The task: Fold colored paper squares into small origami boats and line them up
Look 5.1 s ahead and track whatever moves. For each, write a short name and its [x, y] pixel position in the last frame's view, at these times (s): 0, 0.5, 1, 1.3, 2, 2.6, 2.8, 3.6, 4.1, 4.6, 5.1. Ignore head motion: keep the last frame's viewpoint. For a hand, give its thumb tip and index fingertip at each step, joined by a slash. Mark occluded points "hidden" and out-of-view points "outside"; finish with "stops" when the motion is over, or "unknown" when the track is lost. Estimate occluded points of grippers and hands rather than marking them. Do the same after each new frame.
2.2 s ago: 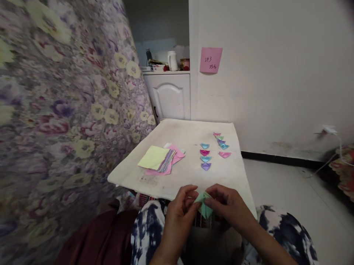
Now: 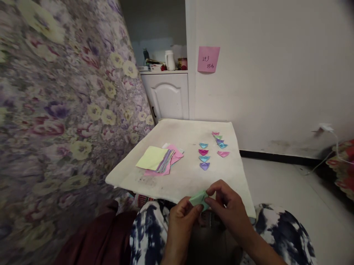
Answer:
green origami paper: [200, 199] [199, 198] [200, 198] [199, 197] [198, 194] [200, 196] [203, 202] [208, 209] [209, 212] stops
left hand: [203, 204]/[203, 206] [206, 201]/[203, 208] [203, 202]/[204, 202] [200, 201]/[204, 200] [197, 197]/[199, 199] [202, 201]/[202, 203] [204, 204]/[204, 209] [207, 211]/[207, 214] [208, 212]/[205, 216] [211, 216]/[208, 220] [209, 212]/[208, 214]
right hand: [208, 199]/[209, 196] [206, 199]/[206, 201] [209, 210]/[201, 207] [210, 212]/[199, 205] [209, 202]/[208, 189] [204, 198]/[205, 194] [202, 196]/[207, 203] [203, 198]/[206, 201] [200, 201]/[203, 204] [201, 201]/[205, 204] [204, 198]/[207, 203]

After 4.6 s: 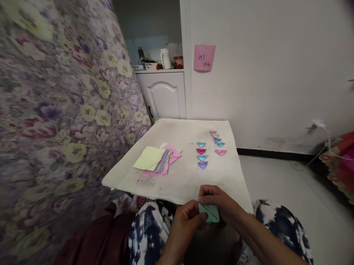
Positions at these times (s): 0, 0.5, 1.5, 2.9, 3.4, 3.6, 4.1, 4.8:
green origami paper: [210, 212] [209, 210] [199, 200] [194, 200] [193, 201] [195, 205] [200, 199] [193, 200]
left hand: [210, 214]/[206, 219] [207, 210]/[206, 213] [198, 201]/[196, 204] [198, 202]/[197, 205] [195, 202]/[197, 208] [198, 206]/[200, 204] [199, 205]/[201, 201] [192, 204]/[198, 200]
right hand: [199, 201]/[204, 202] [203, 197]/[206, 201] [200, 207]/[203, 207] [206, 205]/[203, 201] [203, 204]/[197, 203] [205, 204]/[199, 206] [207, 208]/[201, 213] [204, 206]/[195, 209]

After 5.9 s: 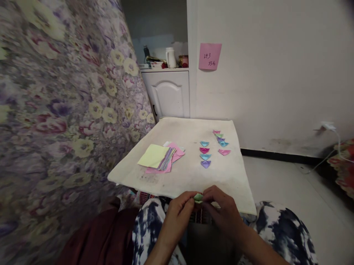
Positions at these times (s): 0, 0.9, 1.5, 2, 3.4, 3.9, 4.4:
green origami paper: [199, 198] [198, 201] [199, 197] [198, 194] [199, 196] [196, 196] [196, 191]
left hand: [196, 199]/[205, 194] [198, 193]/[198, 203] [199, 195]/[200, 197] [202, 198]/[202, 198] [200, 200]/[204, 197] [200, 200]/[202, 197] [198, 198]/[199, 194]
right hand: [205, 201]/[203, 204] [200, 197]/[203, 198] [201, 194]/[205, 198] [203, 193]/[207, 197] [207, 202]/[203, 203] [204, 206]/[197, 205] [209, 207]/[196, 199]

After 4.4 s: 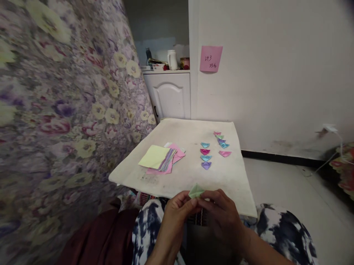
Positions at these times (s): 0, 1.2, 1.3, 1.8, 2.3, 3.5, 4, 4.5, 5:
green origami paper: [196, 192] [202, 201] [202, 201] [199, 196] [202, 201] [200, 200] [204, 197] [204, 199] [200, 201]
left hand: [199, 199]/[200, 195] [202, 200]/[204, 205] [202, 200]/[204, 206] [198, 197]/[199, 203] [203, 201]/[204, 205] [201, 200]/[198, 203] [195, 199]/[201, 195] [199, 207]/[202, 204] [196, 206]/[195, 206]
right hand: [210, 208]/[196, 200] [204, 194]/[204, 197] [204, 195]/[204, 197] [203, 198]/[206, 202] [205, 194]/[206, 197] [202, 200]/[205, 206] [206, 200]/[204, 201] [208, 202]/[209, 195] [208, 201]/[210, 199]

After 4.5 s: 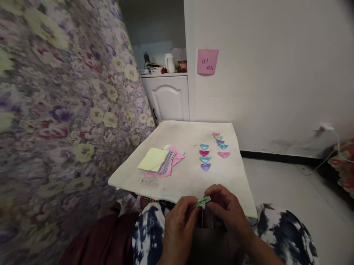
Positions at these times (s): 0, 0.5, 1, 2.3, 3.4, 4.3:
green origami paper: [203, 202] [199, 203] [201, 206] [203, 205] [205, 204] [212, 206]
left hand: [198, 209]/[202, 207] [195, 209]/[194, 209] [195, 210]/[197, 216] [198, 210]/[195, 216] [197, 210]/[197, 216] [199, 208]/[206, 210]
right hand: [207, 205]/[208, 197] [207, 204]/[209, 202] [207, 206]/[207, 208] [218, 203]/[216, 205] [219, 204]/[217, 197] [214, 208]/[215, 192]

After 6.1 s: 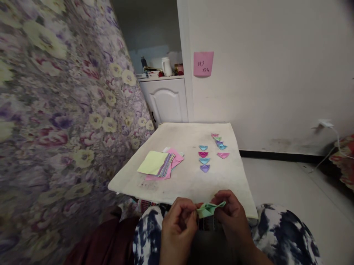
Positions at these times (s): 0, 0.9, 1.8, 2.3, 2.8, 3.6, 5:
green origami paper: [209, 210] [205, 214] [204, 214] [203, 215] [200, 214] [195, 209] [191, 215]
left hand: [196, 211]/[195, 212] [198, 215]/[200, 209] [198, 214]/[202, 214] [201, 214]/[203, 214] [201, 210]/[198, 212] [184, 197]/[198, 197] [190, 200]/[198, 194]
right hand: [212, 209]/[217, 198] [211, 212]/[213, 205] [207, 213]/[207, 208] [209, 215]/[204, 206] [211, 209]/[204, 208] [204, 205]/[200, 210] [201, 214]/[192, 212]

